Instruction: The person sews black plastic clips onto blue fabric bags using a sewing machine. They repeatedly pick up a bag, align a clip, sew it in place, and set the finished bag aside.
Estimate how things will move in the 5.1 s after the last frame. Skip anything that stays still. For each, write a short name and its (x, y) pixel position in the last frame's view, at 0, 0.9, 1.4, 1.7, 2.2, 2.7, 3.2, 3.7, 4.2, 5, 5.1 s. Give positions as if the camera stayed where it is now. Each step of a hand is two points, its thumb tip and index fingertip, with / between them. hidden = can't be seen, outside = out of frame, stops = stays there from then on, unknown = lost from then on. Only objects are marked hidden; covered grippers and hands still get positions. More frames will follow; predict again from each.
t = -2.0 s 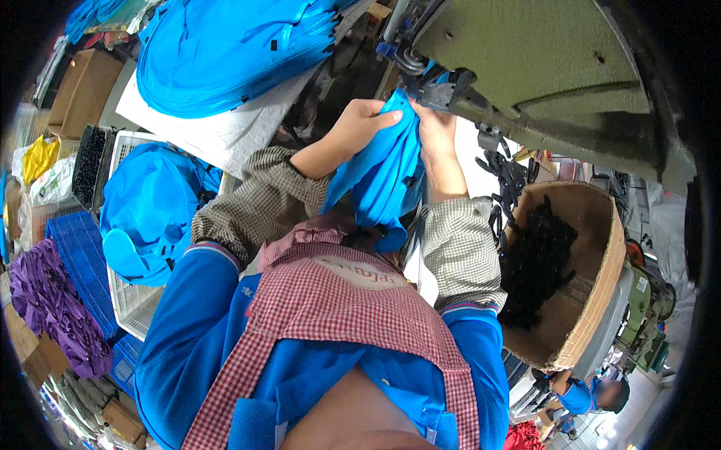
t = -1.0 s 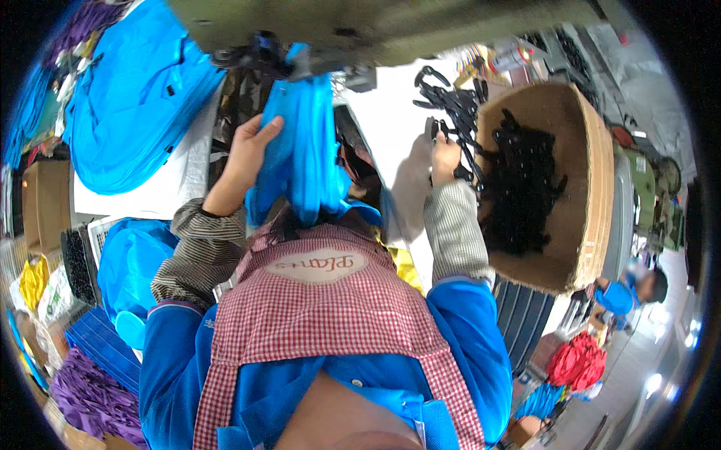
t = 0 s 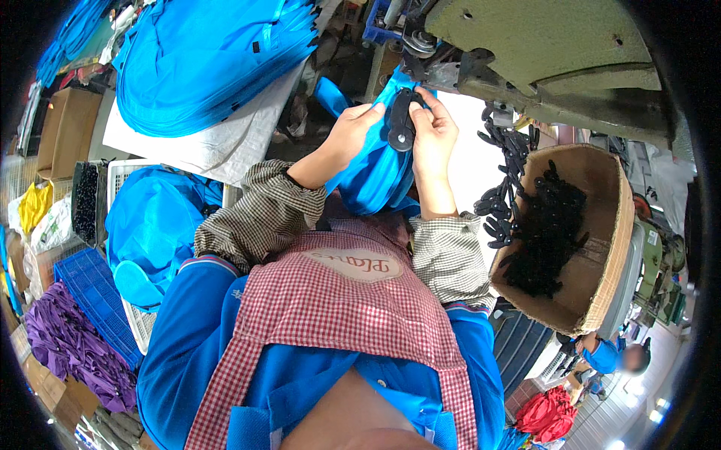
blue fabric bag: (377, 157) (377, 158) (387, 169) (364, 172) (351, 141) (350, 135) (374, 127) (390, 134) (376, 138) (381, 151) (389, 138)
black plastic hinged clip: (401, 121) (387, 126) (372, 198) (351, 206) (335, 179) (335, 168) (347, 148) (374, 129) (384, 122) (379, 116) (387, 130)
left hand: (381, 107)/(396, 113) (391, 105)/(400, 114) (381, 193)/(381, 183) (365, 191)/(366, 167) (352, 144)/(351, 128) (354, 127)/(355, 114) (373, 101)/(375, 97) (399, 90)/(400, 85) (387, 108)/(395, 113) (385, 123)/(388, 120) (385, 136)/(387, 131)
right hand: (413, 105)/(416, 91) (437, 98)/(436, 96) (412, 89)/(420, 91) (412, 91)/(416, 92) (419, 90)/(417, 95) (409, 85)/(411, 83) (404, 141)/(392, 132) (426, 117)/(417, 113) (405, 108)/(402, 128) (416, 96)/(418, 86) (420, 96)/(423, 86)

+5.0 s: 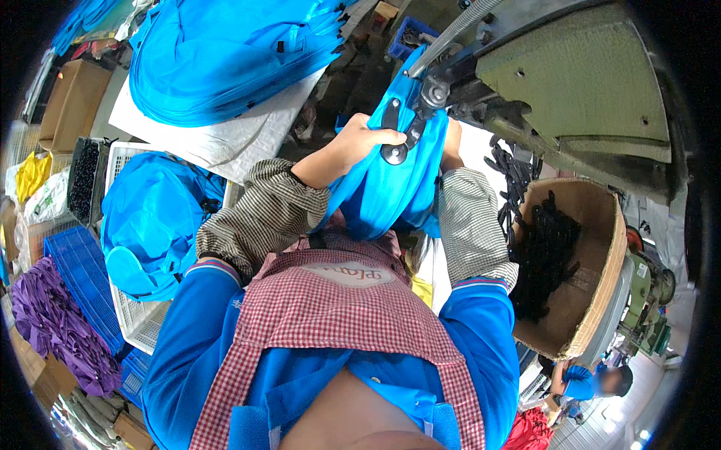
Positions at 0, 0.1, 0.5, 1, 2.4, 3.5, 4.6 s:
blue fabric bag: (392, 169) (402, 158) (359, 163) (330, 193) (397, 200) (397, 161) (389, 167)
black plastic hinged clip: (399, 137) (405, 152) (358, 186) (323, 203) hidden hidden hidden
left hand: (405, 145)/(407, 142) (403, 158)/(405, 153) (363, 195)/(365, 169) (304, 202)/(314, 183) (415, 196)/(420, 162) (407, 131)/(403, 130) (409, 129)/(412, 131)
right hand: (431, 118)/(434, 109) (435, 118)/(439, 109) (428, 116)/(430, 112) (431, 108)/(424, 106) (427, 173)/(424, 161) (493, 160)/(504, 156) (447, 154)/(450, 150)

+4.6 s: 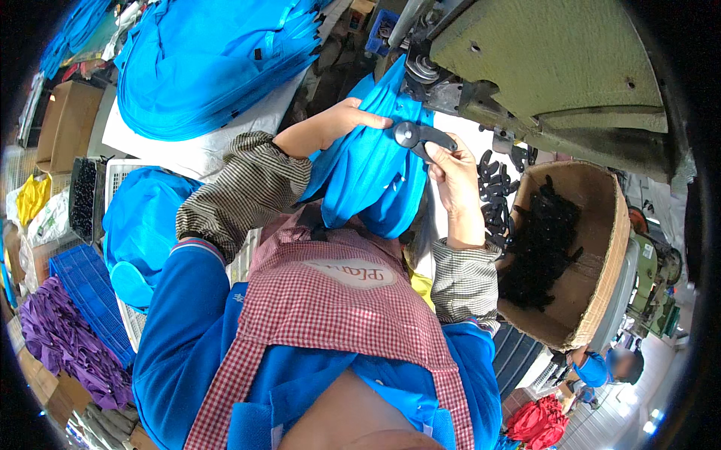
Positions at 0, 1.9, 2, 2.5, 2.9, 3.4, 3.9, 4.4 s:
blue fabric bag: (372, 163) (360, 144) (360, 143) (358, 143) (355, 145) (366, 142) (373, 140) (374, 144)
black plastic hinged clip: (420, 138) (356, 169) (356, 169) (359, 167) (358, 166) (367, 161) (375, 143) (378, 145)
left hand: (388, 122)/(392, 124) (365, 143)/(371, 121) (367, 140)/(371, 123) (367, 133)/(368, 119) (367, 131)/(370, 120) (376, 119)/(379, 115) (391, 100)/(393, 102) (391, 97)/(395, 104)
right hand: (428, 144)/(432, 140) (409, 105)/(415, 109) (408, 103)/(415, 106) (408, 101)/(410, 100) (408, 101)/(405, 106) (390, 148)/(386, 149) (404, 121)/(391, 118) (403, 120)/(392, 118)

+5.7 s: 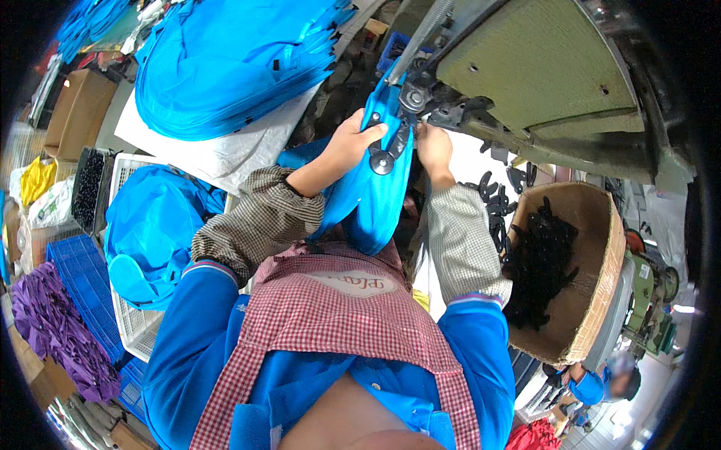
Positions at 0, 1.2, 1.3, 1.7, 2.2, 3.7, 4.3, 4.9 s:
blue fabric bag: (374, 174) (153, 218) stops
blue fabric bag: (228, 65) (228, 65) (217, 64) (115, 133) (359, 240) (393, 177) (392, 181) (375, 181)
black plastic hinged clip: hidden hidden hidden hidden hidden (470, 193) (434, 164) (404, 158)
left hand: (382, 127)/(386, 117) (246, 137)/(240, 110) (253, 107)/(249, 92) (27, 283)/(22, 270) (328, 208)/(317, 220) (387, 145)/(390, 146) (391, 146)/(397, 146) (392, 141)/(400, 145)
right hand: (420, 125)/(422, 130) (424, 112)/(420, 112) (423, 116)/(420, 115) (408, 110)/(408, 117) (388, 209)/(395, 180) (464, 190)/(468, 186) (445, 155)/(445, 155) (399, 172)/(407, 150)

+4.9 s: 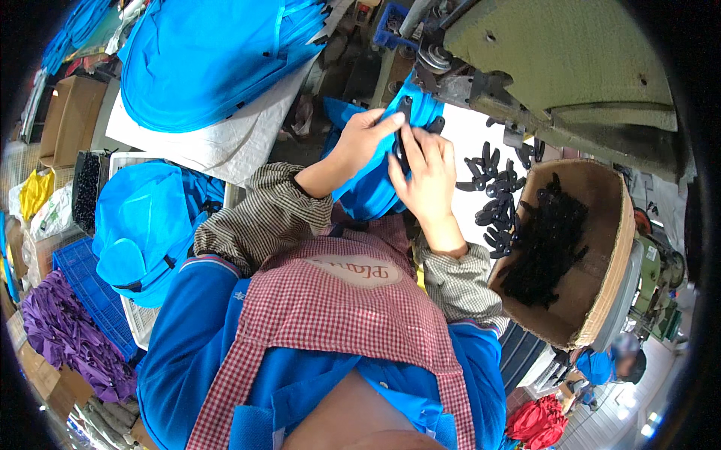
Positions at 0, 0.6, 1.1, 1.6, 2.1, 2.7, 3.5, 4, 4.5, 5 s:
blue fabric bag: (377, 163) (387, 171) (353, 174) (371, 140) (394, 141) (389, 129) (388, 154) (338, 162) (334, 226) (374, 222)
black plastic hinged clip: (409, 135) (400, 167) (353, 220) (341, 171) (375, 138) (383, 137) (387, 127) (335, 188) hidden hidden
left hand: (395, 117)/(404, 121) (402, 148)/(408, 146) (367, 209)/(373, 179) (372, 143)/(374, 120) (405, 101)/(405, 97) (405, 95)/(408, 97) (392, 128)/(394, 125) (343, 189)/(348, 168) (247, 263)/(259, 259) (373, 229)/(363, 204)
right hand: (404, 150)/(411, 127) (420, 100)/(420, 98) (421, 99)/(417, 98) (412, 137)/(400, 135) (447, 111)/(436, 106) (408, 145)/(401, 160) (425, 98)/(422, 92) (417, 93)/(413, 94) (420, 182)/(401, 181) (392, 233)/(388, 223)

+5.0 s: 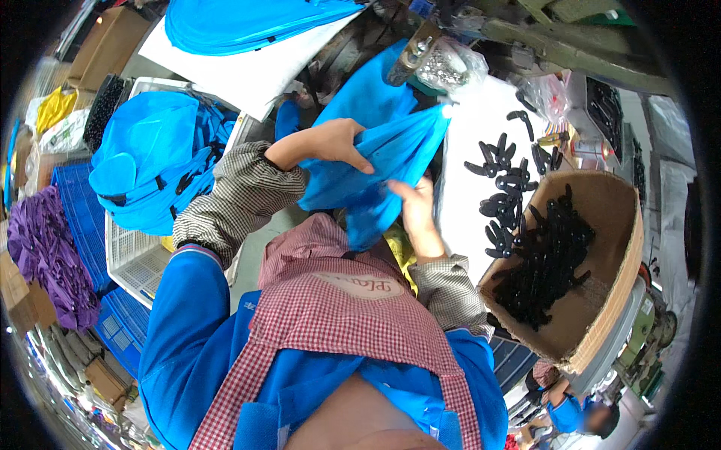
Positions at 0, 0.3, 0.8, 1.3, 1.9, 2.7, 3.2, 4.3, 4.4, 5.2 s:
blue fabric bag: (372, 152) (400, 141) (393, 92) (394, 88) (389, 98) (399, 98) (390, 99) (382, 63) (385, 63) (397, 75)
black plastic hinged clip: hidden hidden hidden hidden hidden (484, 171) (436, 81) (379, 100) (381, 100) (407, 87)
left hand: (370, 174)/(365, 152) (414, 158)/(421, 134) (421, 61)/(425, 59) (422, 65)/(430, 60) (419, 54)/(424, 59) (416, 61)/(411, 64) (413, 59)/(417, 65) (378, 60)/(383, 58) (379, 58)/(388, 56) (429, 47)/(431, 48)
right hand: (389, 185)/(388, 174) (423, 133)/(426, 117) (437, 44)/(438, 38) (438, 50)/(441, 48) (432, 48)/(429, 48) (485, 170)/(496, 174) (434, 94)/(435, 67) (444, 59)/(439, 61) (440, 48)/(436, 53) (430, 93)/(422, 87)

